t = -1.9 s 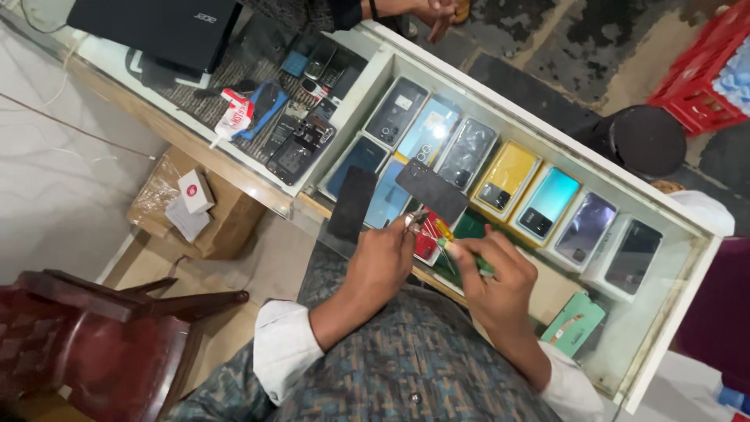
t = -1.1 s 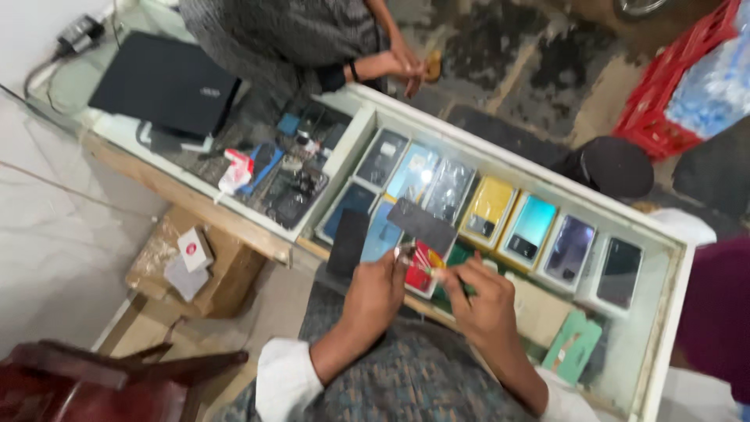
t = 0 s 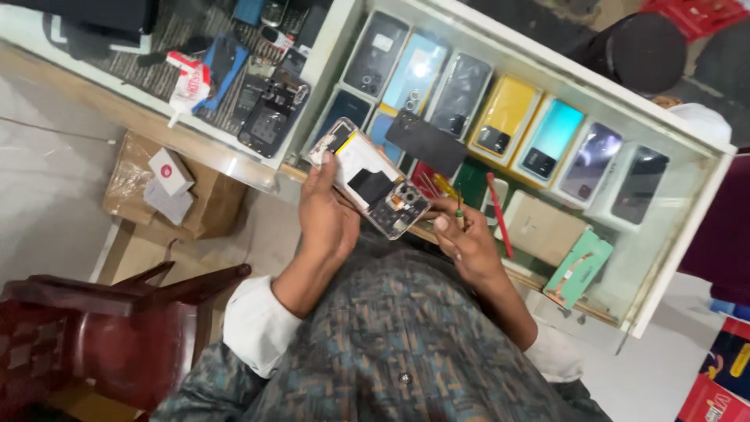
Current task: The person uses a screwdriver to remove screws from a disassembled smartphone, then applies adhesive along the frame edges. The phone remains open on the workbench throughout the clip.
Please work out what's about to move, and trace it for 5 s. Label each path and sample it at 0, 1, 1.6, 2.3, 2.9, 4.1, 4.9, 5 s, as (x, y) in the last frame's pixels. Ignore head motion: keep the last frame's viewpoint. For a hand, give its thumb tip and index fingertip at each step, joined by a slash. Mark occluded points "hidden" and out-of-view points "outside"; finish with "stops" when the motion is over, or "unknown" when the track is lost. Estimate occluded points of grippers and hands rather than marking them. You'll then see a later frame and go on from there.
opened smartphone with exposed battery: (368, 179) (335, 186) (339, 174) (368, 173) (403, 191) (401, 202) (391, 205) (390, 205)
green-handled screwdriver: (459, 216) (438, 147) (429, 140) (495, 152) (479, 215) (467, 208) (466, 182) (465, 183)
left hand: (326, 155)/(346, 143) (338, 183)/(348, 173) (337, 168)/(347, 159) (367, 161)/(380, 155) (410, 176)/(423, 165) (409, 186)/(419, 181) (408, 183)/(415, 176) (403, 181)/(417, 175)
right hand: (436, 223)/(427, 208) (426, 144)/(431, 135) (423, 137)/(424, 124) (483, 133)/(485, 139) (458, 195)/(467, 197) (439, 187)/(444, 180) stops

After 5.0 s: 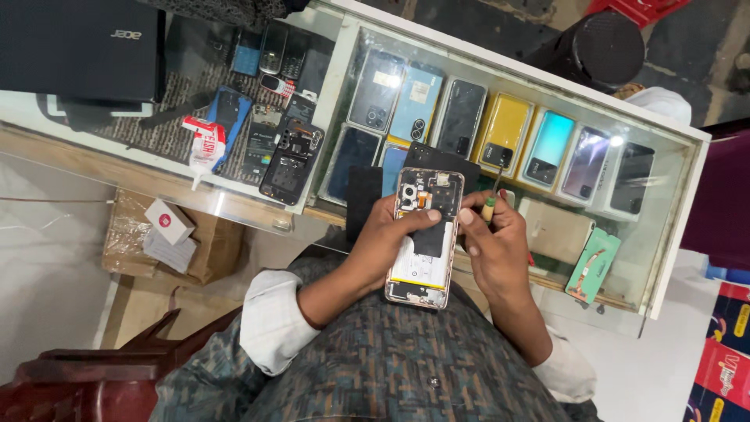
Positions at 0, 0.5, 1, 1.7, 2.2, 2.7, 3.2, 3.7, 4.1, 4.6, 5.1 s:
opened smartphone with exposed battery: (424, 238) (435, 234) (444, 247) (430, 241) (425, 229) (437, 229) (430, 232) (430, 233) (427, 234) (419, 233) (415, 254)
green-handled screwdriver: (490, 206) (517, 216) (546, 244) (500, 235) (502, 237) (498, 239) (485, 233) (485, 232) (482, 232) (479, 235) (471, 167)
left hand: (434, 214)/(444, 206) (430, 204)/(472, 186) (452, 238)/(467, 191) (441, 232)/(447, 194) (435, 233)/(447, 210) (442, 235)/(452, 196) (433, 239)/(441, 202) (433, 243)/(436, 202) (430, 243)/(431, 202) (428, 241)/(431, 205) (416, 244)/(424, 203)
right hand: (465, 213)/(465, 205) (531, 219)/(508, 198) (541, 250)/(549, 238) (503, 244)/(509, 225) (503, 247)/(507, 233) (497, 240)/(504, 230) (483, 225)/(495, 228) (477, 231)/(484, 228) (479, 227)/(484, 224) (478, 233)/(481, 226) (454, 170)/(456, 158)

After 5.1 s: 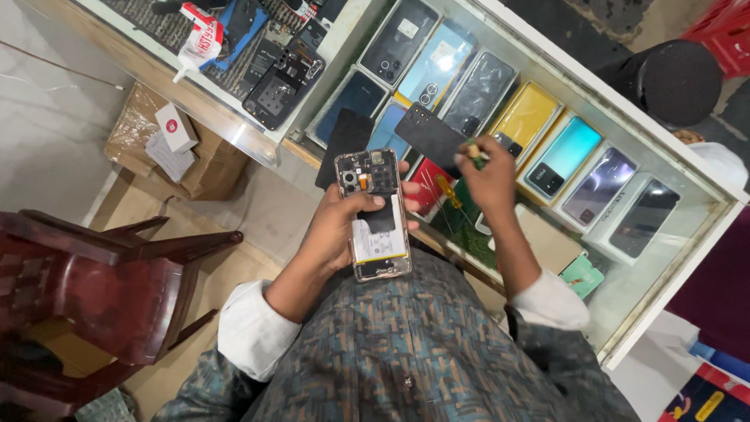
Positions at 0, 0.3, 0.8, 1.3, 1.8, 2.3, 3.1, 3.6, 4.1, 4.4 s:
opened smartphone with exposed battery: (374, 215) (367, 223) (368, 216) (396, 231) (387, 246) (376, 238) (285, 184) (247, 158) (210, 155) (203, 153)
green-handled screwdriver: (471, 151) (446, 128) (435, 126) (541, 179) (576, 201) (528, 213) (410, 140) (331, 212) (315, 155) (306, 149)
left hand: (377, 203)/(401, 167) (365, 201)/(395, 173) (365, 193)/(394, 166) (394, 203)/(434, 161) (389, 210)/(431, 168) (361, 171)/(413, 151) (259, 109)/(317, 97) (236, 72)/(284, 75) (218, 75)/(233, 87) (215, 81)/(227, 87)
right hand: (453, 149)/(459, 137) (425, 118)/(434, 106) (425, 116)/(428, 104) (512, 169)/(514, 163) (543, 189)/(546, 187) (513, 182)/(522, 182) (374, 126)/(379, 119) (331, 158)/(335, 152) (303, 109)/(304, 109) (292, 106)/(295, 105)

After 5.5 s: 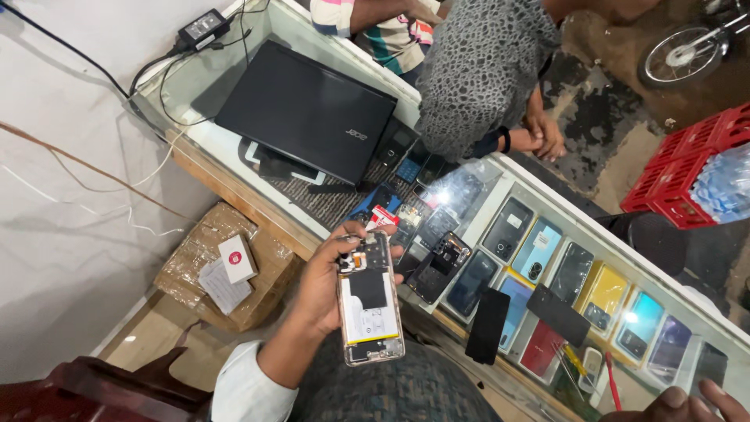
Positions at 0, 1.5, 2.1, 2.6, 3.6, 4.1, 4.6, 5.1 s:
opened smartphone with exposed battery: (369, 298) (398, 324) (434, 347) (426, 357) (433, 337) (465, 334) (489, 350) (482, 356)
green-handled screwdriver: hidden (612, 401) (516, 321) (509, 322) (493, 330) (535, 330) (560, 341) (550, 340)
left hand: (354, 242)/(363, 237) (408, 256)/(413, 265) (471, 295)/(474, 305) (469, 311)/(470, 319) (451, 281)/(457, 290) (488, 286)/(491, 290) (512, 300)/(513, 305) (507, 312)/(509, 311)
right hand: (655, 366)/(688, 357) (592, 352)/(600, 358) (478, 310)/(481, 301) (467, 328)/(476, 320) (487, 334)/(498, 325) (533, 331)/(542, 322) (552, 343)/(561, 334) (547, 343)/(551, 334)

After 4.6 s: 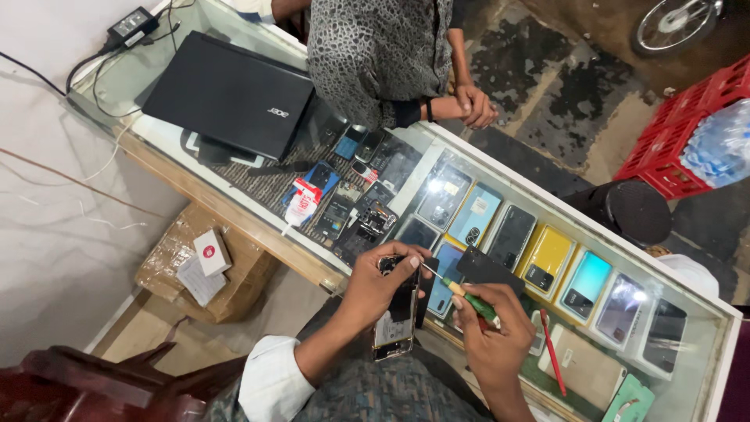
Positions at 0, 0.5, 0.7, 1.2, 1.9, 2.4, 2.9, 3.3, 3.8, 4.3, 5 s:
opened smartphone with exposed battery: (396, 307) (387, 312) (375, 305) (356, 287) (339, 288) (342, 287) (350, 287) (352, 285) (343, 270) (342, 275) (371, 283)
green-handled screwdriver: (465, 294) (461, 296) (456, 294) (426, 296) (388, 288) (400, 289) (404, 298) (408, 295) (496, 220) (439, 309) (413, 291)
left hand: (416, 257)/(422, 263) (410, 268)/(415, 268) (402, 268)/(411, 259) (376, 244)/(397, 229) (361, 249)/(378, 229) (362, 246)/(378, 224) (373, 247)/(390, 225) (374, 246)/(391, 226) (357, 228)/(376, 210) (358, 230)/(378, 212) (398, 249)/(417, 228)
right hand: (458, 297)/(466, 287) (457, 298)/(462, 290) (453, 294)/(458, 285) (425, 298)/(435, 290) (390, 292)/(398, 281) (403, 296)/(409, 284) (404, 303)/(416, 292) (410, 302)/(418, 289) (484, 226)/(500, 221) (439, 312)/(455, 301) (417, 296)/(427, 288)

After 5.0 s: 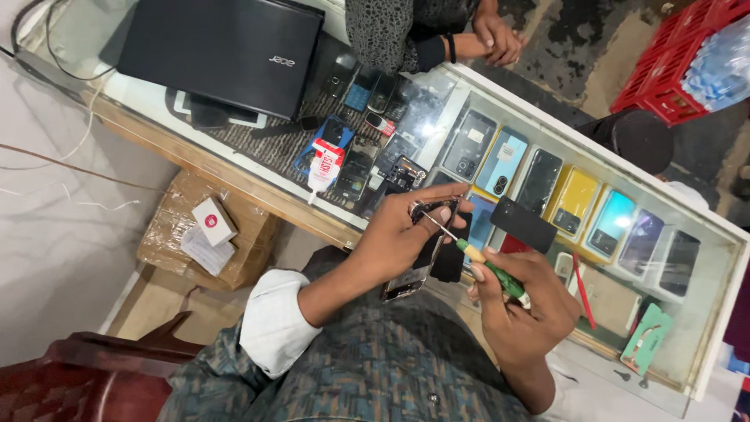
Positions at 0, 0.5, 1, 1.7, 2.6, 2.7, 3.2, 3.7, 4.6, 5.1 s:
opened smartphone with exposed battery: (422, 249) (412, 241) (430, 233) (419, 259) (413, 265) (423, 272) (444, 298) (420, 258) (492, 297) (495, 288)
green-handled screwdriver: (476, 256) (465, 241) (477, 238) (475, 248) (534, 284) (537, 281) (524, 231) (510, 213) (620, 298) (599, 304)
left hand: (450, 211)/(465, 186) (445, 204)/(458, 179) (448, 213)/(460, 192) (450, 226)/(465, 215) (439, 221)/(459, 213) (440, 222)/(460, 215) (443, 256)/(461, 237) (401, 189)/(455, 201) (464, 222)/(536, 253) (471, 211)/(541, 258)
right hand: (480, 260)/(491, 251) (463, 248)/(479, 237) (473, 237)/(490, 233) (469, 251)/(484, 246) (535, 287)/(541, 272) (538, 284)/(543, 272) (514, 228)/(521, 220) (506, 207)/(507, 198) (606, 292)/(593, 294) (574, 274)/(574, 278)

